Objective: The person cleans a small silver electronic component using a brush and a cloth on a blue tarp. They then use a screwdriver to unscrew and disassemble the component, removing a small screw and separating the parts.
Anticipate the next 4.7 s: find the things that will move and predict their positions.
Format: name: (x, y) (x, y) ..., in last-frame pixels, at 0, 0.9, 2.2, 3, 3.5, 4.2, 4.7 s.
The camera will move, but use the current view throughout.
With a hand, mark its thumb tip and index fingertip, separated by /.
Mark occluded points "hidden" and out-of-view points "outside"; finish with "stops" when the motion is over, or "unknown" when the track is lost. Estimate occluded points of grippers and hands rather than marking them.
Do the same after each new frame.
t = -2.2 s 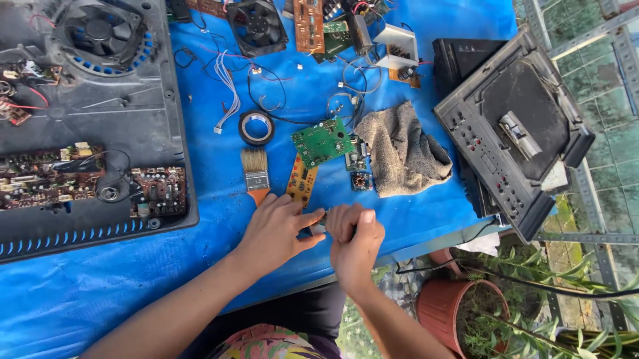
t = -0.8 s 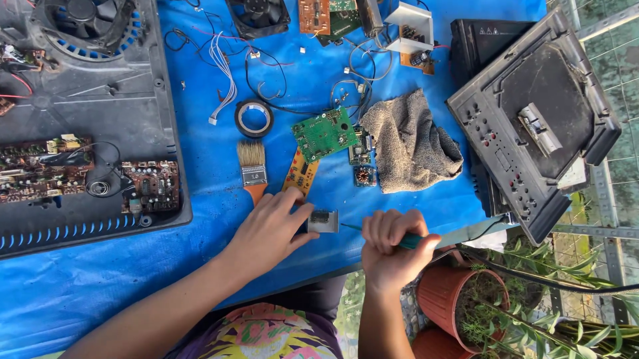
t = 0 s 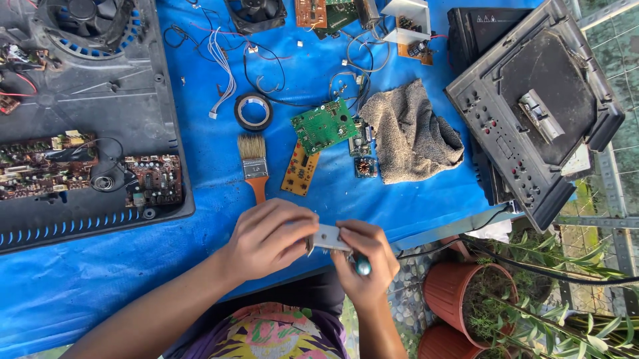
small silver metal component: (329, 237) (328, 257) (337, 232) (329, 223) (336, 231) (347, 252) (350, 243)
teal-handled screwdriver: (360, 263) (363, 272) (372, 267) (361, 267) (367, 274) (390, 286) (398, 271)
left hand: (316, 235)/(316, 227) (313, 254)/(317, 250) (323, 224)/(316, 223) (319, 218)/(315, 220) (322, 229)/(318, 229) (329, 252)/(327, 247) (334, 277)/(333, 223)
right hand: (332, 244)/(343, 235) (333, 296)/(343, 230) (324, 254)/(342, 224) (318, 246)/(329, 222) (318, 257)/(336, 226) (336, 274)/(354, 242) (351, 263)/(358, 231)

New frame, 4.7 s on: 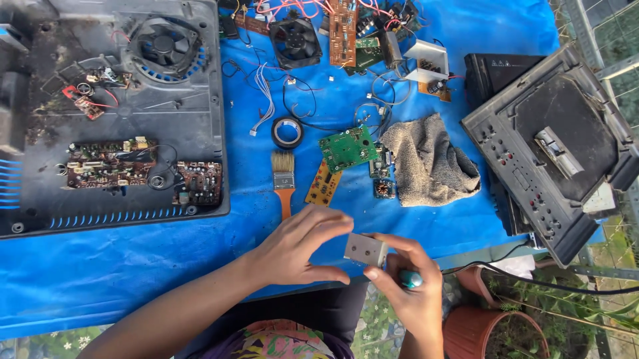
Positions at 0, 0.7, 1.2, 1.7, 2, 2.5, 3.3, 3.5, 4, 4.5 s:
small silver metal component: (364, 249) (342, 212) (343, 216) (333, 230) (334, 230) (335, 231) (331, 231) (332, 231) (334, 232) (338, 232)
teal-handled screwdriver: (409, 278) (365, 201) (365, 201) hidden hidden hidden hidden hidden hidden hidden
gray-beige cloth: (429, 163) (429, 163) (452, 175) (390, 203) (389, 204) (387, 201) (385, 204) (381, 203) (377, 208) (391, 207)
left hand: (348, 281)/(350, 227) (341, 229)/(335, 197) (339, 229)/(339, 210) (337, 240)/(328, 223) (335, 244)/(327, 226) (338, 240)/(328, 224) (333, 246)/(323, 224) (332, 246)/(323, 224) (331, 246)/(319, 226) (346, 301)/(344, 200)
right hand: (365, 268)/(373, 239) (376, 201)/(384, 180) (460, 195)/(461, 197) (351, 225)/(350, 222) (350, 237)/(352, 232) (354, 238)/(357, 235) (344, 232)/(351, 234) (332, 241)/(338, 227) (329, 248)/(325, 241) (399, 236)/(392, 239)

